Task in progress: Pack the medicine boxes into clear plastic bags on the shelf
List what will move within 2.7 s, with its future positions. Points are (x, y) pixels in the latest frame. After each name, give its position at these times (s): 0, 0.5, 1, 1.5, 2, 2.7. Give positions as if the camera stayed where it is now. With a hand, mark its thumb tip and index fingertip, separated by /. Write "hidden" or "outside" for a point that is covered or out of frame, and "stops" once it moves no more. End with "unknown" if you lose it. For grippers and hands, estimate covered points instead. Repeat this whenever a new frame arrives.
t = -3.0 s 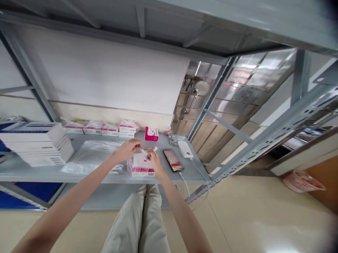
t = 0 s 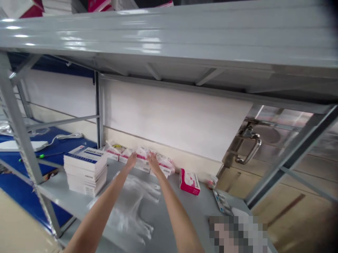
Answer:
clear plastic bag: hidden hidden (131, 198) (128, 198) (167, 215) (174, 245)
left hand: (139, 153)/(140, 154) (137, 155)/(139, 154) (135, 199)/(140, 188) (117, 220)/(120, 227) (161, 242)/(164, 234) outside
right hand: (147, 157)/(149, 152) (150, 163)/(150, 156) (141, 198)/(137, 198) (146, 195)/(143, 196) (187, 226)/(183, 226) (190, 238)/(185, 232)

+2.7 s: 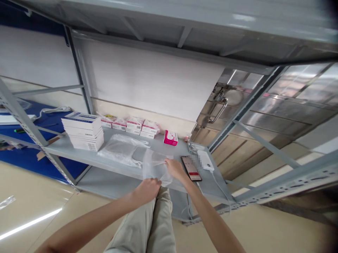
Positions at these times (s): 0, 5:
left hand: (154, 186)/(156, 187) (166, 165)/(168, 164)

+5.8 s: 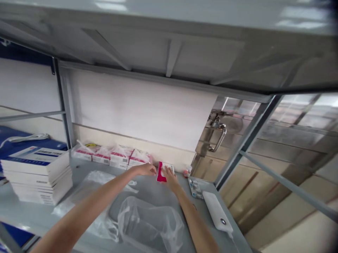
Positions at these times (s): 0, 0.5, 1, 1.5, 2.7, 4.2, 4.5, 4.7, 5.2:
pink and white medicine boxes: (165, 172) (165, 184) (171, 182) (168, 204) (149, 225) (148, 225) (146, 249) (144, 252) outside
clear plastic bag: (150, 223) (150, 223) (150, 223) (150, 223) (146, 216) (152, 221) (148, 236) (147, 240) (145, 246)
left hand: (154, 176)/(156, 176) (154, 191)/(166, 174) (163, 186)/(168, 171) (169, 209)/(176, 170) (139, 233)/(149, 216) (122, 192)/(123, 201) (120, 211)/(120, 217) (121, 200)/(125, 206) (155, 219)/(154, 221)
right hand: (163, 183)/(161, 168) (165, 186)/(162, 180) unknown

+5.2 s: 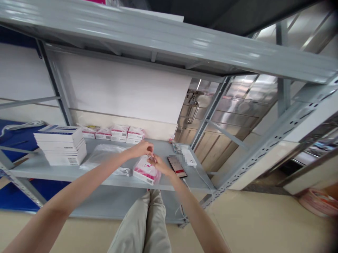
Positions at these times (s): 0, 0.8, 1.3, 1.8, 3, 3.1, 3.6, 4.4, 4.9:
pink and white medicine boxes: (146, 171) (147, 173) (148, 175) (146, 174) (147, 172) (146, 175) (146, 176) (133, 160) (144, 165)
clear plastic bag: (147, 169) (147, 171) (149, 173) (147, 171) (148, 170) (146, 173) (146, 174) (133, 158) (144, 164)
left hand: (151, 154)/(151, 155) (148, 157)/(146, 160) (151, 169)/(152, 163) (145, 162)/(151, 160) (145, 167)/(147, 163) (147, 169)/(148, 167) (146, 166)/(148, 167) (130, 152)/(133, 154) (138, 163)/(143, 162)
right hand: (147, 160)/(146, 158) (153, 154)/(149, 161) (155, 158)/(154, 165) (151, 162)/(147, 162) (154, 169)/(154, 166) (152, 171)/(150, 168) (151, 167)/(149, 168) (140, 152)/(137, 152) (154, 166)/(156, 163)

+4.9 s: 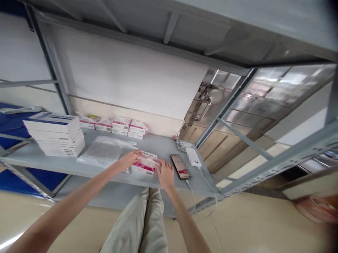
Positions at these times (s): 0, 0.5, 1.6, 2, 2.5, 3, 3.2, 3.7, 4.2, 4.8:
pink and white medicine boxes: (145, 163) (145, 164) (148, 165) (149, 165) (142, 146) (102, 113) (104, 119) stops
clear plastic bag: (146, 162) (146, 162) (149, 164) (149, 163) (142, 145) (101, 111) (104, 118) stops
left hand: (139, 160)/(145, 160) (134, 155)/(136, 158) (145, 176)/(150, 154) (142, 175)/(149, 155) (136, 156)/(145, 137) (100, 128)/(103, 115) (102, 130)/(101, 119) (109, 128)/(106, 119) (109, 134)/(106, 126) (109, 170)/(119, 167)
right hand: (156, 165)/(158, 161) (159, 166)/(158, 161) (156, 169)/(162, 160) (150, 176)/(150, 153) (143, 156)/(144, 139) (105, 120)/(107, 112) (103, 124)/(106, 115) (110, 125)/(111, 118) (121, 150)/(115, 146) (123, 149)/(122, 149)

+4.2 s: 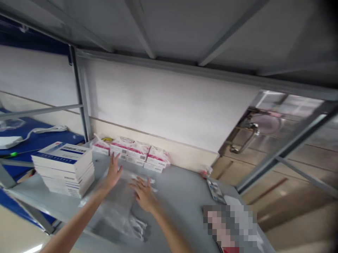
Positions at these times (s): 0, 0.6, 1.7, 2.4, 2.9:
clear plastic bag: (119, 204) (119, 198) (169, 237) (182, 242) (174, 236)
left hand: (122, 164)/(120, 154) (115, 232)/(130, 228) (121, 219)/(135, 211) outside (148, 246)/(173, 246)
right hand: (134, 190)/(127, 183) (138, 196)/(136, 194) (194, 232)/(190, 231) outside/(195, 234) outside/(181, 235)

